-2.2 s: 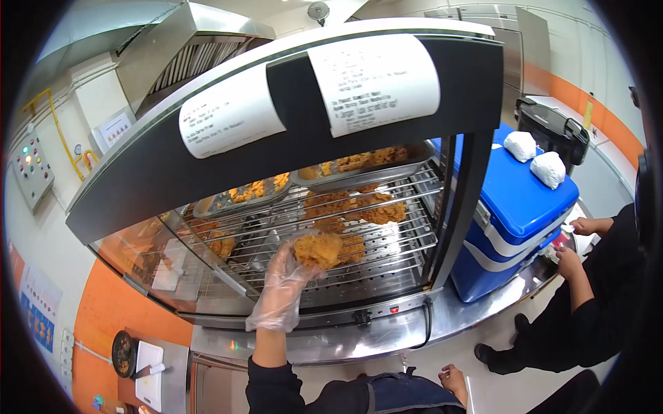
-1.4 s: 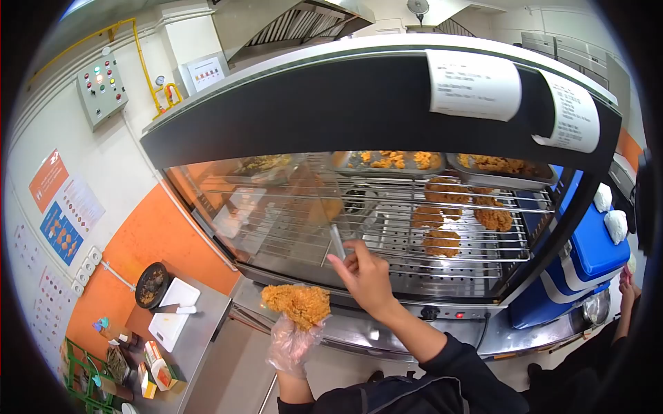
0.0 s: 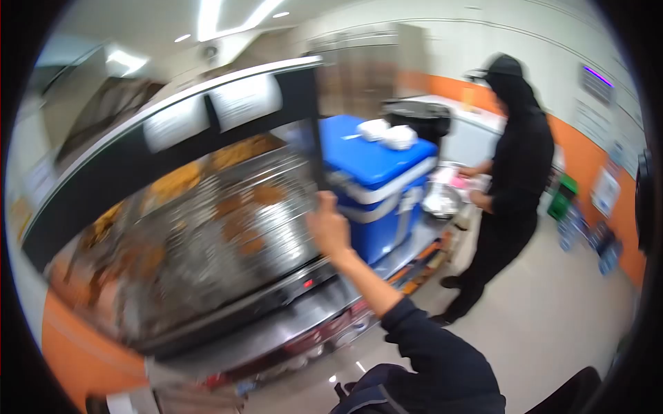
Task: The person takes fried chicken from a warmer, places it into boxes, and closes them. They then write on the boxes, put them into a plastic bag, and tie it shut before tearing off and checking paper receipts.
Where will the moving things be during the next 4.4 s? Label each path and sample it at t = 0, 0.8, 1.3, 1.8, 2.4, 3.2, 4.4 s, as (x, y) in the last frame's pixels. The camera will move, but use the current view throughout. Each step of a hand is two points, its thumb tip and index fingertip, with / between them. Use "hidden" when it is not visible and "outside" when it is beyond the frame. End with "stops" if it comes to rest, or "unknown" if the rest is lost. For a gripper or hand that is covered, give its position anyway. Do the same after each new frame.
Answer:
sliding glass warmer door: (254, 220) hidden hidden hidden hidden (201, 291) (201, 291)
right hand: (310, 212)/(323, 192) outside unknown

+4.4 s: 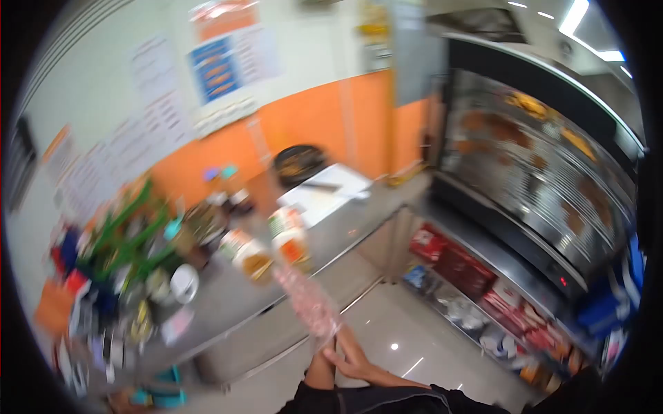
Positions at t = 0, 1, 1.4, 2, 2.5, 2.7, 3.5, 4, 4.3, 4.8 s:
left hand: (322, 302)/(325, 283) (186, 304)/(174, 302) (176, 282)/(168, 278) (178, 321)/(177, 318) (184, 328)/(183, 325) (197, 327)/(197, 324) (273, 221)/(259, 214) (282, 263)/(278, 250) (297, 258)/(275, 250) (301, 262)/(277, 261)
right hand: (323, 349)/(329, 320) (162, 315)/(157, 291) (148, 252)/(146, 247) (151, 269)/(147, 251) (170, 277)/(174, 270) (186, 281)/(188, 278) (285, 214)/(288, 205) (306, 239)/(303, 235) stops

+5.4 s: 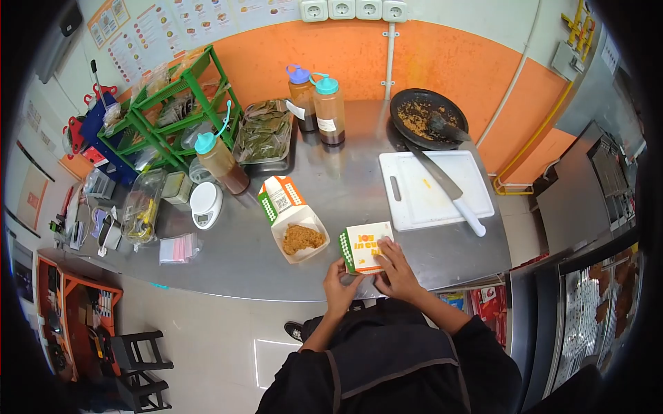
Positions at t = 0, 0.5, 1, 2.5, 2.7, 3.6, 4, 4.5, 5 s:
printed paper takeaway box: (297, 227) (297, 227) (297, 227) (292, 221) (287, 231) (293, 239) (295, 241) (294, 241) (288, 241)
left hand: (363, 271)/(346, 259) (357, 270)/(356, 268) (356, 268)/(354, 262) (267, 201)/(251, 188) (254, 225)/(255, 207) (294, 257)/(261, 232) (273, 258)/(268, 248) (271, 257)/(271, 255) (265, 262)/(264, 253)
right hand: (378, 271)/(378, 254) (367, 272)/(371, 249) (365, 276)/(369, 250) (285, 190)/(286, 157) (303, 214)/(281, 198) (306, 258)/(296, 241) (281, 264)/(278, 238) (273, 260)/(275, 236) (279, 261)/(270, 242)

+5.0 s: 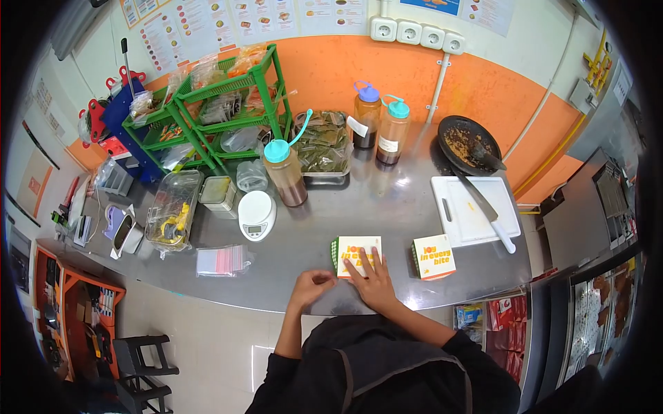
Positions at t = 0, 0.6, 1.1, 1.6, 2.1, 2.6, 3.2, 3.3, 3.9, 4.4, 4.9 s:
printed paper takeaway box: (357, 257) (361, 258) (363, 266) (263, 332) (164, 356) (104, 325) (92, 241) stops
printed paper takeaway box: (433, 257) (433, 257) (436, 255) (407, 251) (292, 279) (118, 299) (100, 240) stops
black pen: hidden hidden hidden hidden hidden hidden (114, 221) (118, 226) (84, 224) (93, 226) (94, 228)
left hand: (335, 278)/(331, 268) (343, 249)/(337, 240) (344, 262)/(331, 253) (242, 337)/(234, 332) (152, 359)/(152, 356) (97, 328)/(101, 330) (86, 240)/(89, 241) (90, 237)/(91, 238) (92, 245)/(97, 249) stops
right hand: (353, 277)/(347, 259) (371, 261)/(384, 240) (407, 260)/(422, 235) (398, 255)/(417, 236) (286, 277)/(294, 274) (111, 289)/(116, 279) (112, 236)/(112, 230) (121, 233)/(123, 229) (86, 223)/(86, 224) (94, 234)/(95, 233) (95, 235)/(95, 234)

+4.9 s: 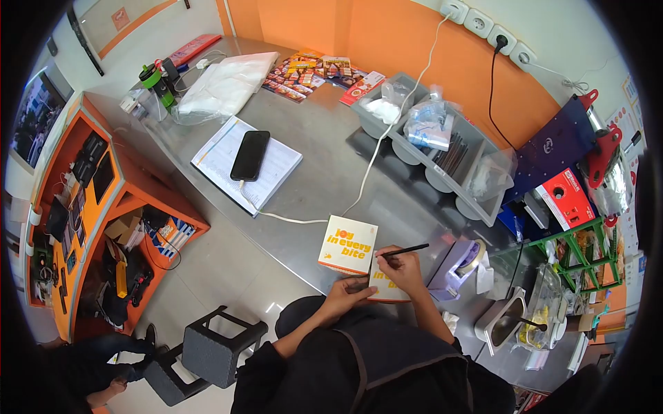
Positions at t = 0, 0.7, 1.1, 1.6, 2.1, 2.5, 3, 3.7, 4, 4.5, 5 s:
black pen: (403, 250) (404, 248) (405, 248) (406, 247) (367, 208) (354, 212) (354, 212) (437, 236) (428, 255) (410, 250) (409, 252)
left hand: (375, 286)/(371, 278) (374, 287)/(370, 279) (375, 287)/(370, 279) (375, 287)/(371, 279) (346, 267)/(331, 246) (345, 267)/(338, 250) (345, 267)/(339, 250) (347, 268)/(337, 249) (376, 300)/(380, 283) (376, 299)/(384, 288) (376, 300)/(384, 288)
right hand: (380, 256)/(380, 253) (381, 254)/(381, 251) (382, 252)/(382, 249) (382, 252)/(383, 249) (343, 219)/(342, 215) (333, 223)/(333, 220) (334, 223)/(334, 220) (404, 233)/(404, 229) (400, 254)/(401, 250) (386, 255)/(386, 252) (386, 257)/(386, 254)

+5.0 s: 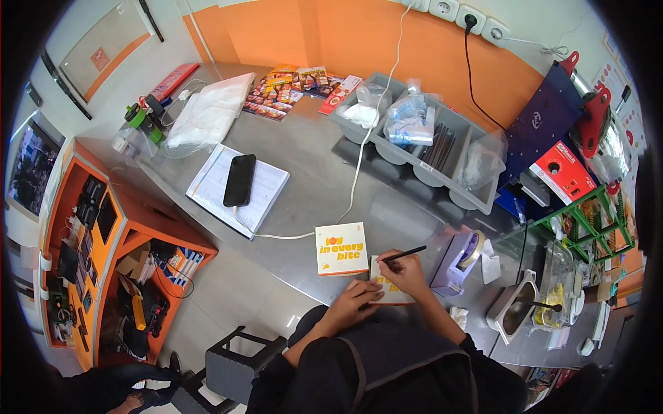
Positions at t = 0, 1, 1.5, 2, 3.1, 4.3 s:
printed paper takeaway box: (392, 280) (392, 280) (391, 281) (392, 280) (394, 281) (409, 270)
black pen: (403, 255) (402, 254) (404, 253) (404, 252) (414, 226) (432, 227)
left hand: (377, 306)/(383, 294) (377, 305)/(383, 293) (377, 305)/(383, 293) (377, 305)/(382, 293) (379, 306)/(383, 295) (403, 293)/(414, 253)
right hand: (381, 262)/(382, 259) (382, 263)/(382, 261) (382, 262)/(383, 259) (383, 260)/(384, 257) (402, 240)/(404, 248) (448, 304)/(446, 308)

